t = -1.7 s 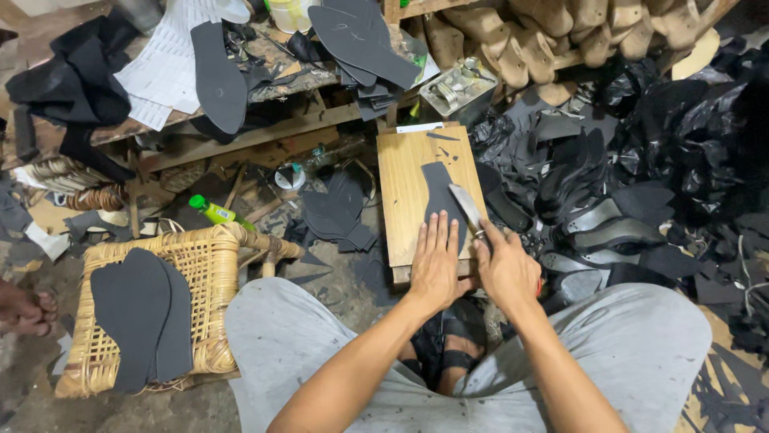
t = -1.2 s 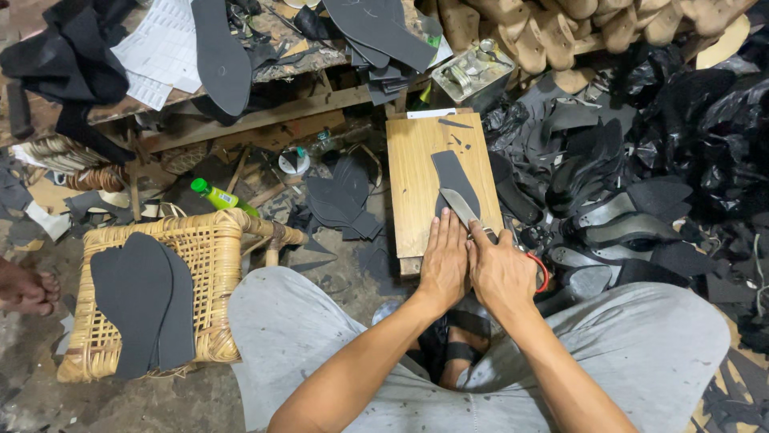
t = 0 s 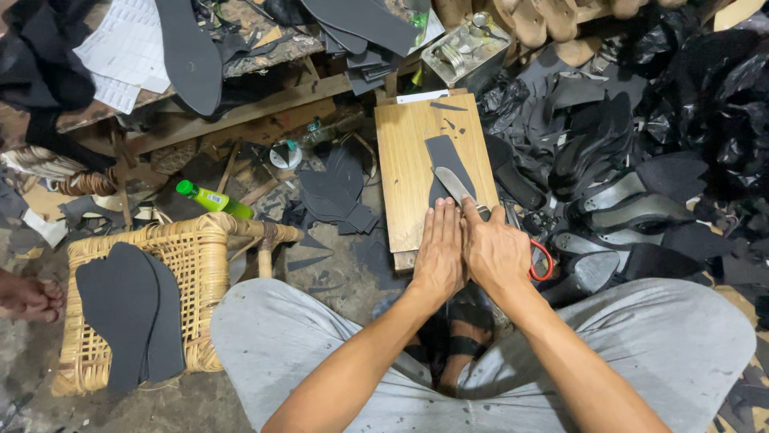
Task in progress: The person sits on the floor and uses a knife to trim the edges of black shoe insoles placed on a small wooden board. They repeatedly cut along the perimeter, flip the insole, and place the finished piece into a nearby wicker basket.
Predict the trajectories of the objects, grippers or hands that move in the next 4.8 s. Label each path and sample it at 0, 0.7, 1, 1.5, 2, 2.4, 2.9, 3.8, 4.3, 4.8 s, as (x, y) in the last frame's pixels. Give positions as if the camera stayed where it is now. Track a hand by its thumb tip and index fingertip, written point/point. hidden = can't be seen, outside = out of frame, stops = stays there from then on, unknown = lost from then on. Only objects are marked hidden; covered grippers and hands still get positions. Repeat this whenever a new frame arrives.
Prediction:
knife with steel blade and dark handle: (466, 198) (464, 191) (461, 187) (466, 185) (464, 181) (447, 147) (465, 178) (461, 174) (457, 170) (454, 167)
left hand: (463, 253)/(457, 212) (469, 257)/(455, 209) (475, 259)/(455, 206) (483, 258)/(457, 206) (481, 262)/(456, 206) stops
right hand: (465, 221)/(467, 198) (460, 213)/(462, 189) (457, 207)/(459, 183) (464, 207)/(466, 182) (461, 201)/(462, 176) (450, 166)/(450, 150) (469, 201)/(468, 179) (463, 195)/(462, 171) (459, 191)/(458, 168) (455, 188)/(455, 164)

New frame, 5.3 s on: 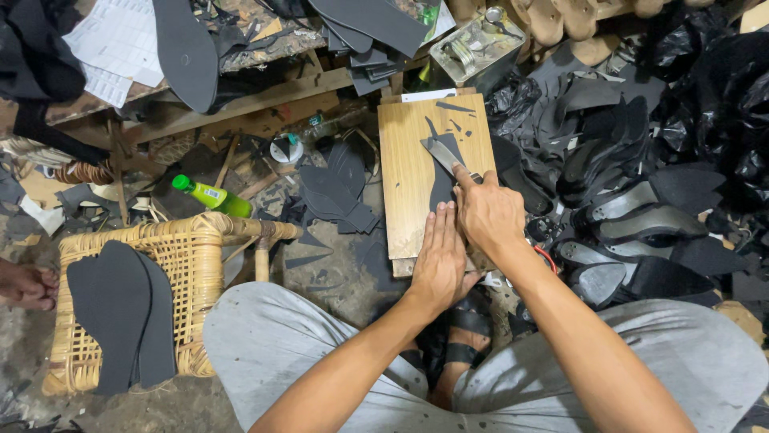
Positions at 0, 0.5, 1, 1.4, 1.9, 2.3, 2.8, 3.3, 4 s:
knife with steel blade and dark handle: (458, 170) (455, 166) (488, 165) (510, 160) (489, 159) (497, 166) (515, 163) (481, 206) (480, 204)
black shoe insole: (445, 188) (444, 187) (455, 183) (477, 194) (486, 215) (483, 217) (461, 198) stops
left hand: (478, 275)/(454, 217) (479, 274)/(455, 215) (471, 213)/(434, 178) (472, 203)/(467, 173) (504, 241)/(494, 186) (497, 235)/(487, 183) (446, 200)/(440, 175) (476, 240)/(460, 201) (473, 241)/(461, 201)
right hand: (457, 191)/(457, 166) (455, 187)/(455, 163) (471, 197)/(500, 154) (487, 178)/(488, 170) (494, 192)/(464, 166) (490, 186)/(473, 168) (493, 178)/(514, 145) (482, 229)/(482, 203) (481, 227)/(481, 200)

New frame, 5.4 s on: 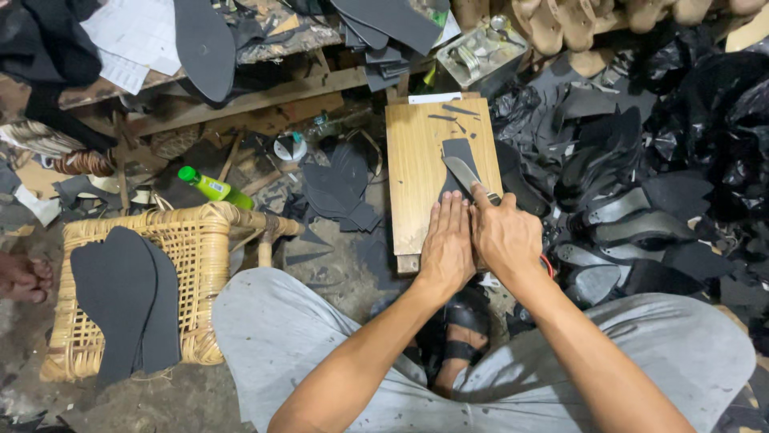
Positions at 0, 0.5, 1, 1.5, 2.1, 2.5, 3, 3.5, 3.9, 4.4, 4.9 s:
knife with steel blade and dark handle: (476, 186) (470, 171) (474, 180) (476, 180) (473, 163) (498, 170) (489, 168) (467, 188) (468, 187) (490, 169) (502, 170)
black shoe insole: (458, 191) (454, 190) (456, 189) (456, 190) (456, 188) (467, 209) (454, 206) (476, 237) (471, 233) (444, 202) (445, 198)
left hand: (470, 239)/(462, 199) (468, 246)/(461, 201) (470, 240)/(464, 198) (472, 240)/(464, 198) (471, 237)/(460, 202) (463, 204)/(439, 171) (423, 150)/(433, 139) (437, 162)/(441, 136) (436, 160)/(440, 136) (425, 155)/(429, 156) (435, 168)/(432, 163)
right hand: (473, 207)/(476, 183) (467, 189)/(469, 168) (473, 199)/(475, 175) (474, 199)/(476, 178) (470, 181)/(475, 161) (474, 201)/(509, 167) (467, 205)/(470, 172) (465, 211)/(445, 200) (468, 202)/(448, 202) (463, 200)/(468, 173) (464, 195)/(480, 165)

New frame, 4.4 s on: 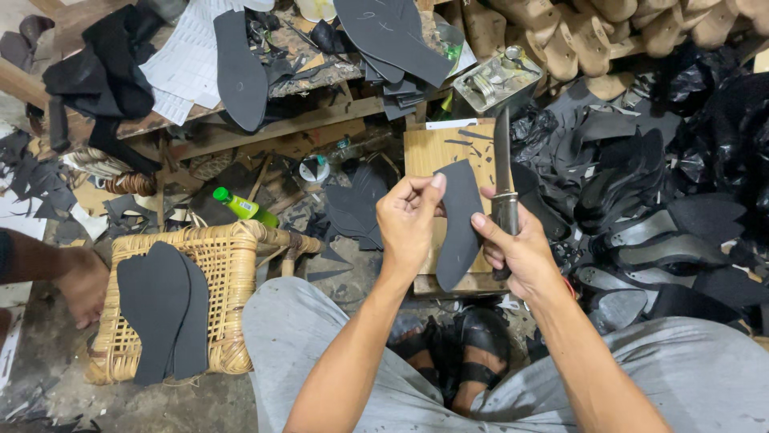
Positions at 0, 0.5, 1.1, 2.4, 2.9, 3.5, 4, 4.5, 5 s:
knife with steel blade and dark handle: (505, 192) (516, 193) (518, 236) (496, 231) (491, 225) (495, 230) (486, 226) (490, 218) (490, 227)
black shoe insole: (459, 224) (461, 220) (427, 243) (454, 230) stops
left hand: (440, 179)/(444, 180) (450, 192)/(447, 186) (470, 235)/(470, 211) (480, 240)/(464, 214) stops
right hand: (478, 222)/(483, 196) (478, 217)/(495, 189) (517, 253)/(528, 226) (496, 254)/(496, 232) (489, 246)/(490, 221) (499, 251)/(497, 229) (488, 252)/(489, 230) (498, 239)/(496, 218) (497, 252)/(493, 231)

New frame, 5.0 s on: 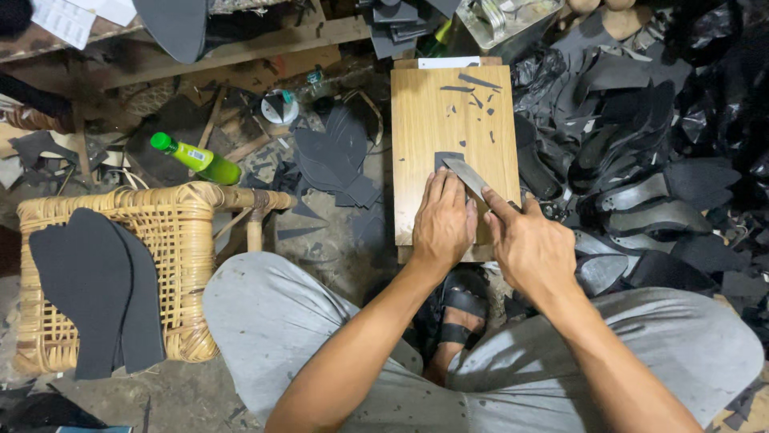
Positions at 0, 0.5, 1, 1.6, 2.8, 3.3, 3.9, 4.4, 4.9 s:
knife with steel blade and dark handle: (484, 190) (481, 137) (485, 192) (466, 176) (484, 183) (471, 148) (480, 181) (466, 136) (494, 188)
left hand: (473, 205)/(458, 176) (472, 208)/(459, 177) (473, 208)/(459, 181) (457, 196)/(452, 172) (468, 202)/(456, 170) (456, 208)/(454, 167) (469, 202)/(458, 170) (457, 212)/(456, 172) (468, 204)/(460, 169)
right hand: (490, 219)/(487, 194) (489, 159)/(489, 137) (492, 217)/(489, 192) (465, 198)/(467, 175) (484, 205)/(484, 183) (464, 165)/(469, 144) (487, 203)/(485, 180) (465, 152)/(466, 134) (495, 213)/(498, 189)

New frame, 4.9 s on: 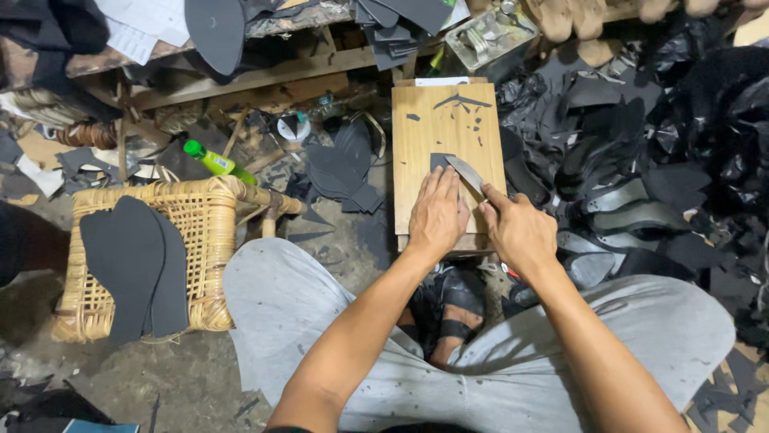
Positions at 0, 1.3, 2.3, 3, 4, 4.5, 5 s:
knife with steel blade and dark handle: (482, 185) (480, 164) (491, 188) (485, 183) (453, 165) (471, 181) (467, 165)
black shoe insole: (440, 186) (422, 193) (413, 202) (413, 204) (409, 202) (411, 207) (414, 201)
left hand: (461, 203)/(453, 172) (455, 195)/(450, 168) (448, 200)/(447, 171) (452, 205)/(449, 174) (448, 197)/(445, 170) (453, 207)/(448, 178) (443, 198)/(439, 163)
right hand: (484, 206)/(486, 187) (478, 180)/(486, 159) (493, 208)/(492, 187) (490, 197)/(487, 178) (456, 179)/(459, 161) (475, 201)/(474, 178) (466, 172)/(467, 156)

